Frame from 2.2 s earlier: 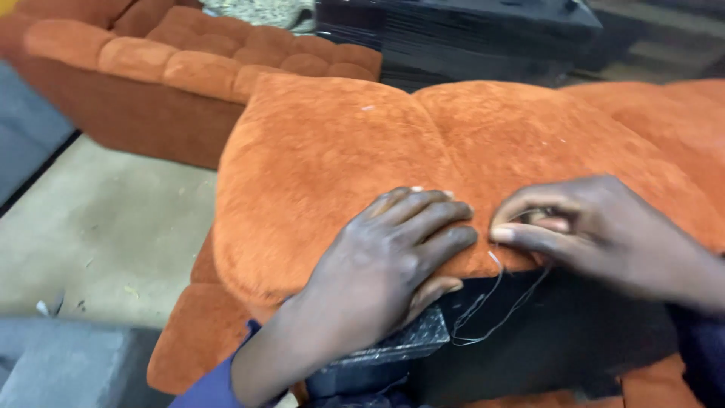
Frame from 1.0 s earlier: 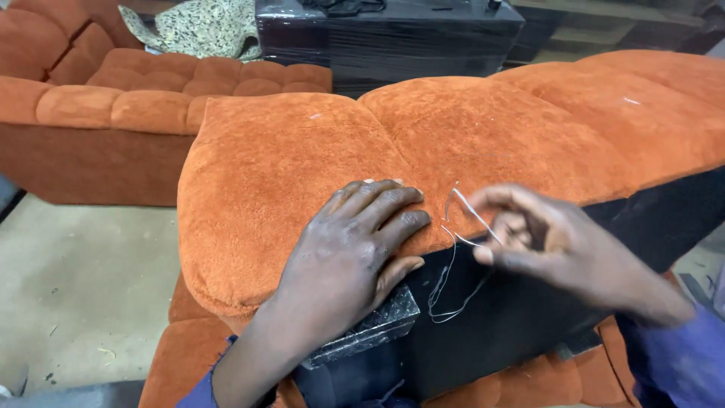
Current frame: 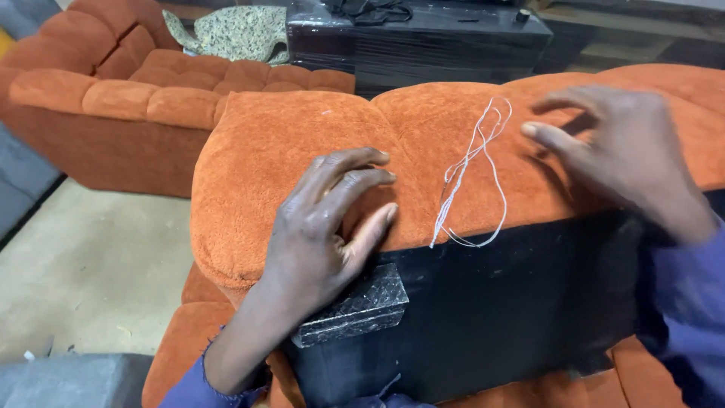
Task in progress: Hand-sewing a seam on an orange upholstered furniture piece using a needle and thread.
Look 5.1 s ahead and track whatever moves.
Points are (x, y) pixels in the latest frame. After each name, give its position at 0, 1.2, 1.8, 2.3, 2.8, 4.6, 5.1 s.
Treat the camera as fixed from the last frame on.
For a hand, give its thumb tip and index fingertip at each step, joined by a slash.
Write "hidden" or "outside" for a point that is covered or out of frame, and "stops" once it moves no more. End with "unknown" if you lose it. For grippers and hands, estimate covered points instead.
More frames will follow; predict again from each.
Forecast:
curved sewing needle: (441, 202) (441, 202) (443, 202) (442, 214) (441, 227) hidden hidden
white thread: (470, 170) (464, 173) (466, 162) (466, 162) (466, 162) (576, 320) (577, 313)
left hand: (395, 205)/(393, 185) (422, 231)/(413, 217) (423, 230)/(416, 216) (456, 276)/(448, 256) (443, 234)/(447, 240) (467, 312)/(408, 302) (452, 297)/(407, 310)
right hand: (527, 129)/(535, 114) (485, 165)/(493, 162) (458, 235)/(454, 228) (459, 258)/(461, 253) (441, 247)/(455, 209) unknown

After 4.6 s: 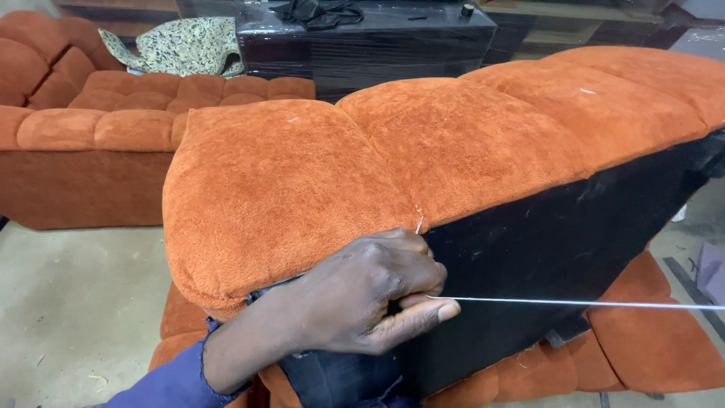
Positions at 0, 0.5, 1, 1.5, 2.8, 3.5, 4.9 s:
white thread: (555, 301) (554, 294) (556, 276) (454, 252) (459, 250) (458, 246) (433, 281)
left hand: (456, 311)/(398, 309) (439, 297)/(398, 316) (502, 352)/(483, 354) (532, 332)/(497, 349) (534, 341)/(516, 341) (492, 347)/(482, 307) (412, 244)/(399, 204)

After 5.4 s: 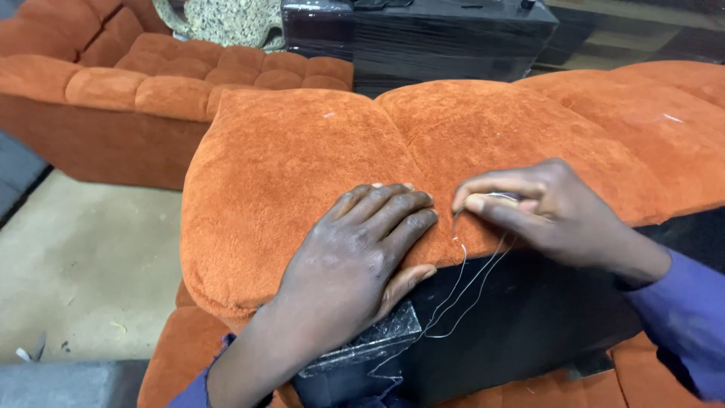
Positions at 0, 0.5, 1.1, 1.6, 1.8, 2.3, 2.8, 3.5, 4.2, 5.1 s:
curved sewing needle: (458, 214) (464, 216) (457, 222) (454, 220) (460, 211) (477, 209) (464, 208) (462, 208) (451, 212) (449, 227)
left hand: (443, 266)/(435, 217) (444, 264)/(435, 216) (445, 263)/(436, 220) (439, 263)/(431, 220) (441, 255)/(429, 225) (480, 240)/(456, 224) (466, 228)/(464, 222) (465, 229)/(458, 224) (449, 242)/(440, 213) (444, 212)/(437, 205)
right hand: (472, 206)/(457, 212) (480, 210)/(465, 208) (459, 214)/(448, 217) (460, 214)/(451, 221) (474, 216)/(468, 208) (489, 217)/(472, 209) (479, 211)/(470, 219) (474, 209)/(467, 212) (455, 213)/(465, 226) (449, 224)/(493, 231)

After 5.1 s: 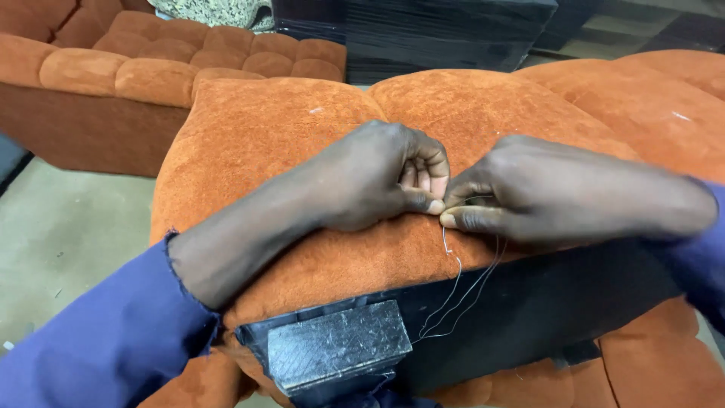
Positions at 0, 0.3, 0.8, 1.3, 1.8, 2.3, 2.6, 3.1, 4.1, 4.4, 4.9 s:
curved sewing needle: (444, 227) (454, 200) (452, 200) (444, 212) (446, 212) (444, 216) (443, 219) (438, 228) (442, 231) (444, 252) (448, 250)
white thread: (455, 297) (453, 300) (455, 297) (455, 298) (456, 299) (451, 300) (452, 300) (448, 301) (453, 306) (447, 312) (452, 307)
left hand: (439, 210)/(432, 203) (452, 228)/(444, 217) (452, 229)/(446, 220) (449, 231)/(443, 215) (448, 242)/(433, 218) (449, 216)/(446, 204) (449, 217)/(444, 213) (443, 222)/(441, 227) (427, 219)/(428, 203) (422, 204)/(425, 195) (437, 253)/(422, 223)
right hand: (444, 223)/(491, 231) (449, 225)/(469, 193) (481, 207)/(460, 190) (464, 187)/(450, 190) (462, 181)/(450, 192) (462, 183)/(458, 186) (469, 180)/(465, 183) (463, 182)/(456, 189) (459, 186)/(452, 206) (438, 214)/(446, 238) (444, 202)/(450, 209)

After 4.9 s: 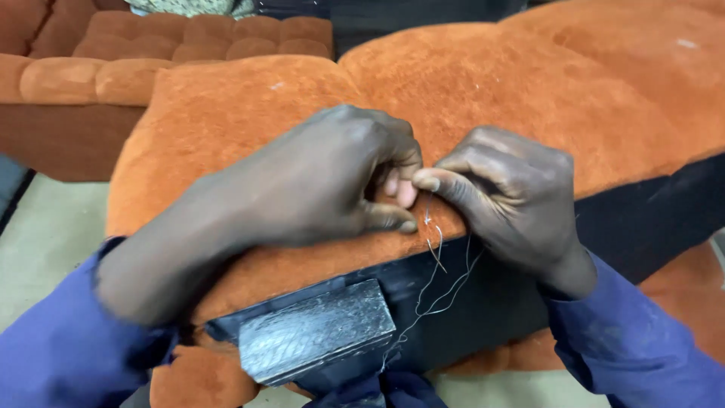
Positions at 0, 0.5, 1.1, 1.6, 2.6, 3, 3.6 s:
curved sewing needle: (428, 227) (436, 215) (446, 200) (448, 203) (447, 205) (444, 206) (440, 204)
white thread: (436, 289) (445, 292) (459, 298) (473, 304) (481, 311) (477, 308) (469, 306)
left hand: (418, 231)/(397, 200) (440, 215)/(446, 221) (459, 257)/(440, 264) (468, 261)/(460, 260) (474, 256)/(452, 255) (467, 258)/(452, 255) (474, 257)/(452, 252)
right hand: (417, 175)/(427, 181) (425, 168)/(431, 181) (454, 238)/(440, 221) (433, 243)/(431, 236) (438, 249)/(431, 236) (434, 248)/(429, 241) (437, 253)/(432, 242)

